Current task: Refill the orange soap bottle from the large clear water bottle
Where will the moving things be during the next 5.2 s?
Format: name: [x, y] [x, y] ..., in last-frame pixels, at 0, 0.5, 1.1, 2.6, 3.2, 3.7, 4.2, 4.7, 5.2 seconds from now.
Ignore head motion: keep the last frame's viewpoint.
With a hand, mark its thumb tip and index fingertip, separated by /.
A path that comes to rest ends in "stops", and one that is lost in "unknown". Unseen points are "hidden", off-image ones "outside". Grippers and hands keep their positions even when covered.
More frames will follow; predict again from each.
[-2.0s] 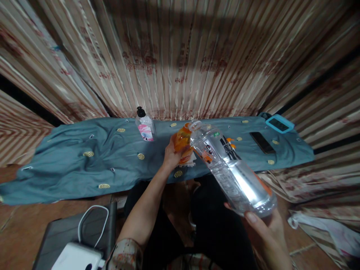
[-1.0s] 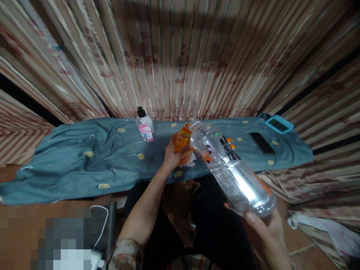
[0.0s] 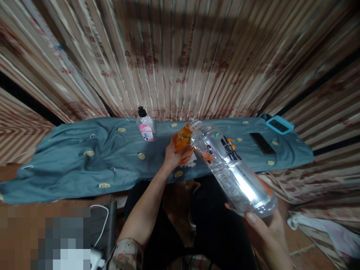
large clear water bottle: [235, 173] [234, 173] [235, 172] [234, 173] [233, 173] [233, 173] [233, 174] [231, 174] [226, 175]
right hand: [242, 205]/[252, 180] [243, 203]/[252, 180] [242, 204]/[252, 178] [240, 203]/[252, 178] [239, 203]/[252, 178] [239, 204]/[250, 179] [240, 211]/[252, 180] [240, 211]/[248, 183] [231, 217]/[240, 188]

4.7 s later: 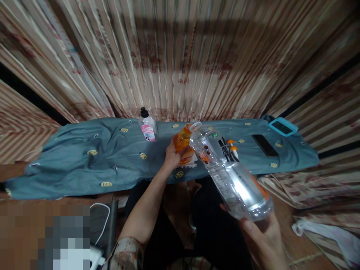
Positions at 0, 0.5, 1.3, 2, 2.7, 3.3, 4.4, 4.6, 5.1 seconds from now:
right hand: [240, 212]/[249, 184] [230, 218]/[241, 189] [230, 220]/[237, 189] stops

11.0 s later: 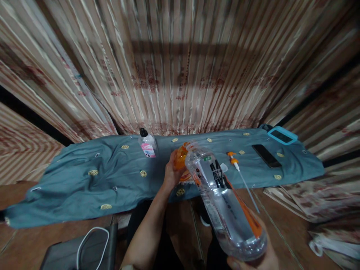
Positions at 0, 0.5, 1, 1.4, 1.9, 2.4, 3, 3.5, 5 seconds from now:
right hand: [229, 248]/[238, 209] [227, 246]/[239, 209] [225, 245]/[238, 208] stops

